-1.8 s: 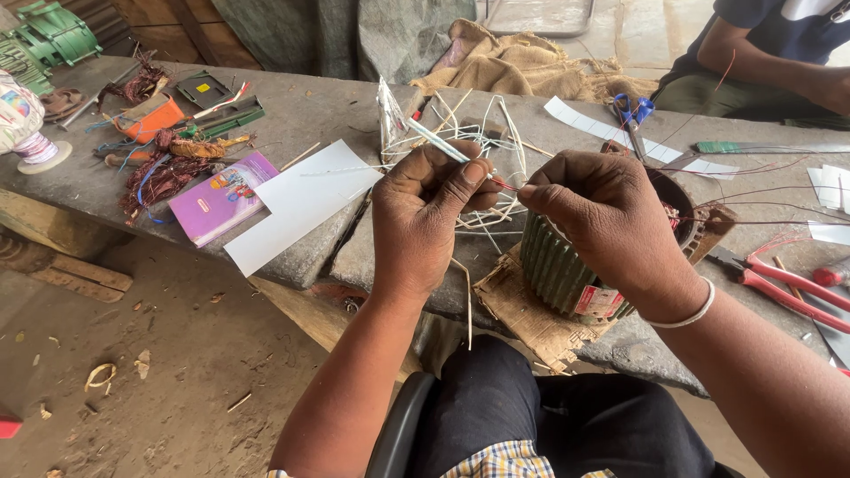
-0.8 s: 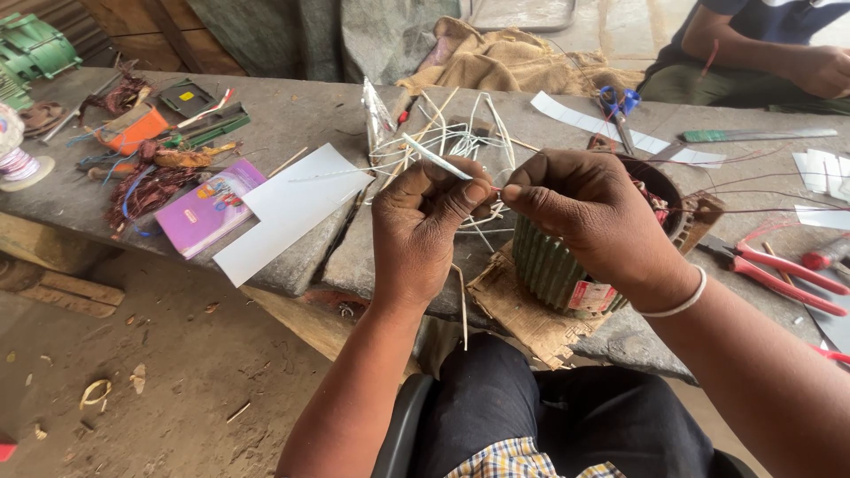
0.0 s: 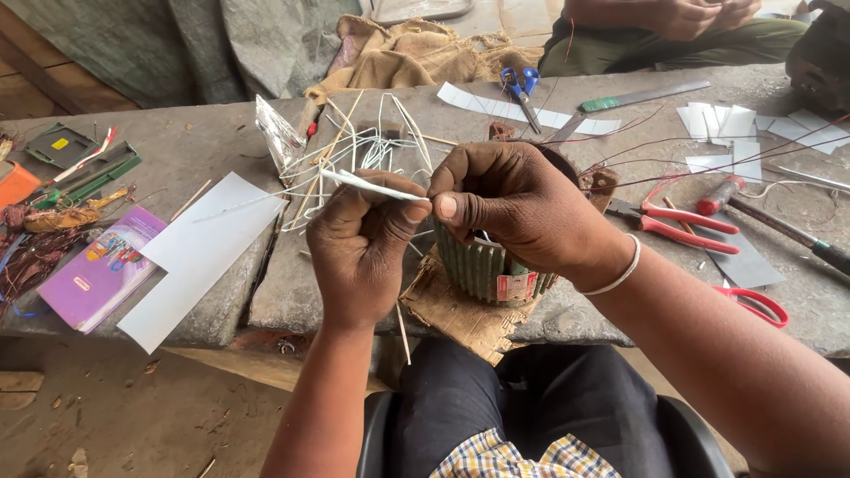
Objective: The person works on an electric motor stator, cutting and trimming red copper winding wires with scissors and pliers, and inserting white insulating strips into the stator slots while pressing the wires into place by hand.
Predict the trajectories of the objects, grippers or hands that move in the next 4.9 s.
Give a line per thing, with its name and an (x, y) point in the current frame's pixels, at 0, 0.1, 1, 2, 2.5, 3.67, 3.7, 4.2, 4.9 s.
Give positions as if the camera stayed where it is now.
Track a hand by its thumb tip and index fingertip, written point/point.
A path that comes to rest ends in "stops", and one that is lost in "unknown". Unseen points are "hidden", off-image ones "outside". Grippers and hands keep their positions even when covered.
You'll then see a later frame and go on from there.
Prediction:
short white insulating sleeve: (377, 189) (375, 190) (400, 180) (450, 184) (447, 139) (445, 201) (460, 206) (519, 209) (510, 221)
short white insulating sleeve: (372, 183) (375, 179) (396, 172) (446, 179) (441, 126) (440, 197) (455, 203) (512, 196) (489, 212)
thin red copper lead wire: (430, 200) (432, 196) (452, 196) (480, 211) (482, 170) hidden hidden (563, 140) hidden
left hand: (420, 206)/(416, 193) (420, 206)/(415, 193) (432, 193)/(433, 188) (470, 198)/(469, 194) (473, 146)/(471, 149) (468, 209)/(478, 197) (477, 211)/(487, 199) (511, 222)/(523, 213) (492, 217)/(501, 212)
right hand: (445, 204)/(437, 208) (447, 204)/(443, 206) (469, 214)/(460, 216) (484, 220)/(488, 211) (500, 202)/(489, 175) (490, 220)/(490, 208) (495, 217)/(494, 205) (540, 167)/(538, 176) (789, 175)/(778, 165)

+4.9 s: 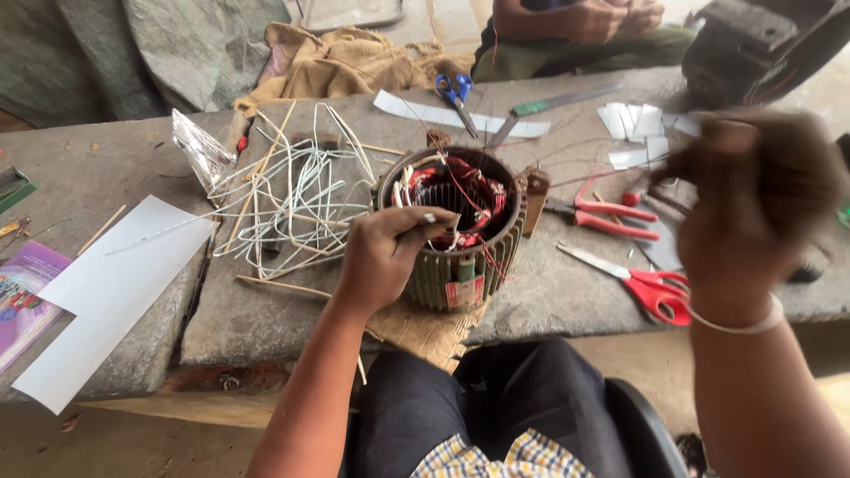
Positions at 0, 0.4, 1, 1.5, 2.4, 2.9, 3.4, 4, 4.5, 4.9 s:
short white insulating sleeve: (430, 218) (548, 268) (471, 169) (567, 96) (406, 31) (414, 38) (425, 69) (440, 100) (488, 141) (489, 149)
dark copper lead wire: hidden hidden (534, 171) (579, 141) (486, 122) (480, 132) (488, 140) (479, 201) (468, 142) (460, 98)
left hand: (433, 223)/(442, 217) (535, 255)/(558, 242) (477, 187)/(485, 185) (557, 149)/(562, 124) (448, 91)/(457, 76) (456, 94)/(462, 79) (469, 114)/(473, 113) (486, 143)/(491, 143) (507, 160)/(504, 159) (503, 169)/(504, 160)
right hand: (690, 167)/(680, 159) (561, 183)/(547, 159) (522, 184)/(516, 170) (550, 169)/(539, 157) (506, 149)/(504, 142) (503, 143)/(496, 151) (501, 151)/(492, 152) (490, 201)/(482, 185) (502, 188)/(499, 195) (499, 190)/(494, 152)

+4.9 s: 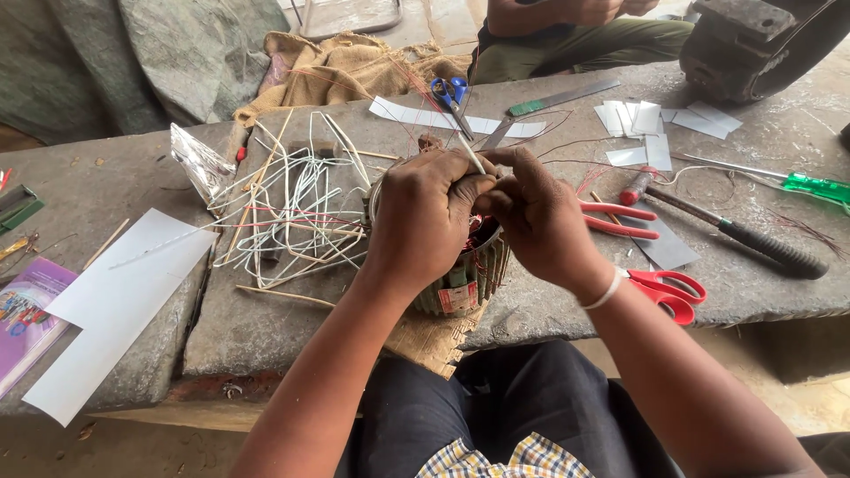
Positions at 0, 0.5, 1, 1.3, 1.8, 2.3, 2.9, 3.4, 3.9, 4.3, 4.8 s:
red-handled scissors: (651, 287) (651, 287) (651, 287) (651, 287) (644, 306) (641, 295) (535, 283) (487, 264) (467, 278) (459, 281) (441, 248)
short white insulating sleeve: (471, 155) hidden hidden hidden (498, 197) stops
thin red copper lead wire: hidden hidden hidden hidden hidden hidden (539, 335) (562, 361) (555, 364) (548, 347) (512, 321)
dark copper lead wire: (438, 106) (517, 125) (548, 159) (541, 155) (523, 144) stops
left hand: (488, 175)/(489, 166) (497, 181)/(504, 176) (499, 193)/(511, 180) (436, 294)/(443, 271) (519, 295)/(519, 287) (462, 260)/(477, 238) (473, 278)/(481, 270) (470, 276)/(478, 268) (472, 280)/(478, 269) stops
right hand: (487, 195)/(481, 157) (523, 120)/(527, 130) (636, 154)/(634, 122) (646, 267)/(646, 245) (628, 267)/(634, 249) (660, 267)/(651, 251) (551, 302)/(546, 279) (482, 301)/(493, 280) (483, 312)/(497, 290) (491, 313)/(506, 295) (493, 320)/(497, 304)

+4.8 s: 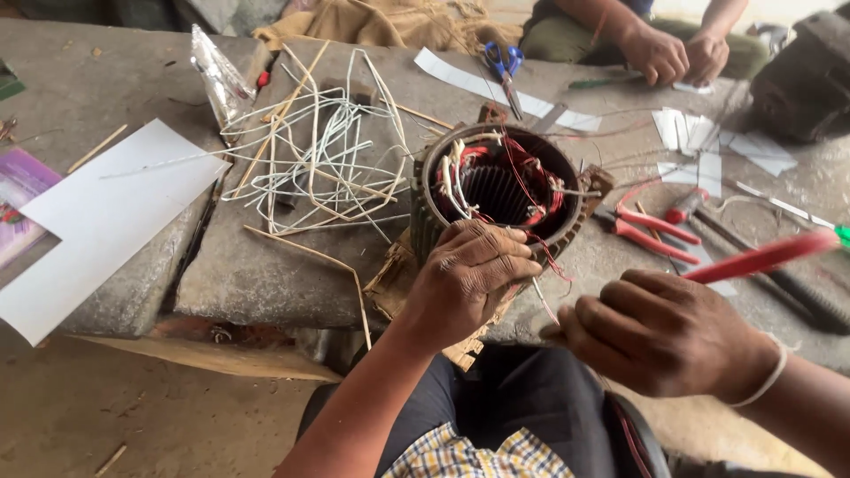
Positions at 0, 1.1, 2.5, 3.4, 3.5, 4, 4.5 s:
red-handled scissors: (697, 281) (608, 308) (682, 255) (547, 330) (560, 350) (573, 332) (636, 359)
thin red copper lead wire: (564, 332) (603, 368) (572, 337) (609, 338) (571, 368) (593, 324) (613, 309)
right hand: (543, 327)/(553, 312) (525, 307)/(553, 292) (558, 321)/(570, 319) (538, 297)/(558, 298) (550, 314)/(562, 318) (531, 280)/(533, 283) (612, 312)/(603, 295)

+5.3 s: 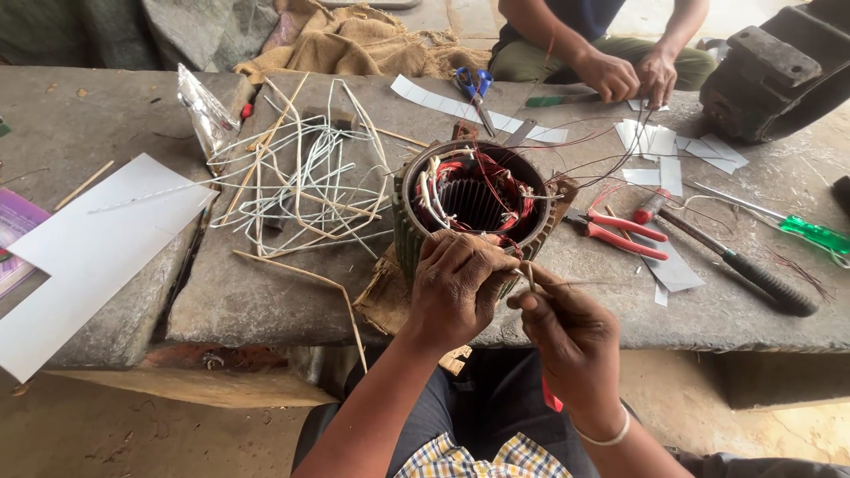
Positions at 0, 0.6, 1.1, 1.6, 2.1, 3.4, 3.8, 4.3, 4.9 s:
red-handled scissors: (542, 339) (591, 333) (605, 337) (628, 282) (642, 267) (538, 321) (610, 306) (623, 257) (659, 253)
short white insulating sleeve: (517, 272) (524, 270) (522, 276) (527, 280) (525, 270) (512, 284) (518, 297) stops
thin red copper lead wire: (564, 283) (593, 313) (598, 330) (568, 320) (562, 291) (558, 334) (541, 323) (589, 329) (556, 332)
left hand: (514, 268)/(513, 260) (514, 266)/(513, 261) (513, 269)/(512, 264) (518, 268)/(516, 258) (514, 262)/(514, 255) (503, 276)/(508, 270) (507, 287)/(510, 278) (518, 277)/(517, 265) (518, 279)/(516, 267)
right hand: (530, 307)/(525, 277) (553, 304)/(561, 280) (574, 322)/(577, 294) (556, 305)/(547, 274) (546, 302)/(537, 283) (516, 295)/(531, 291) (535, 333)/(539, 308) (552, 304)/(550, 284) (543, 320)/(548, 312)

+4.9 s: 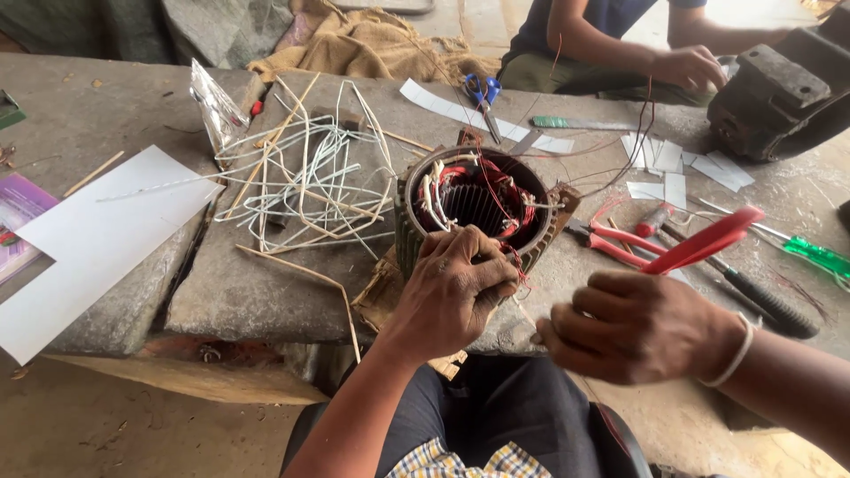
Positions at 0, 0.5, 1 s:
red-handled scissors: (657, 268) (685, 305) (573, 309)
thin red copper lead wire: (551, 343) (561, 365) (581, 280)
right hand: (539, 330)/(543, 322) (599, 326)/(600, 309) (527, 316)/(531, 268)

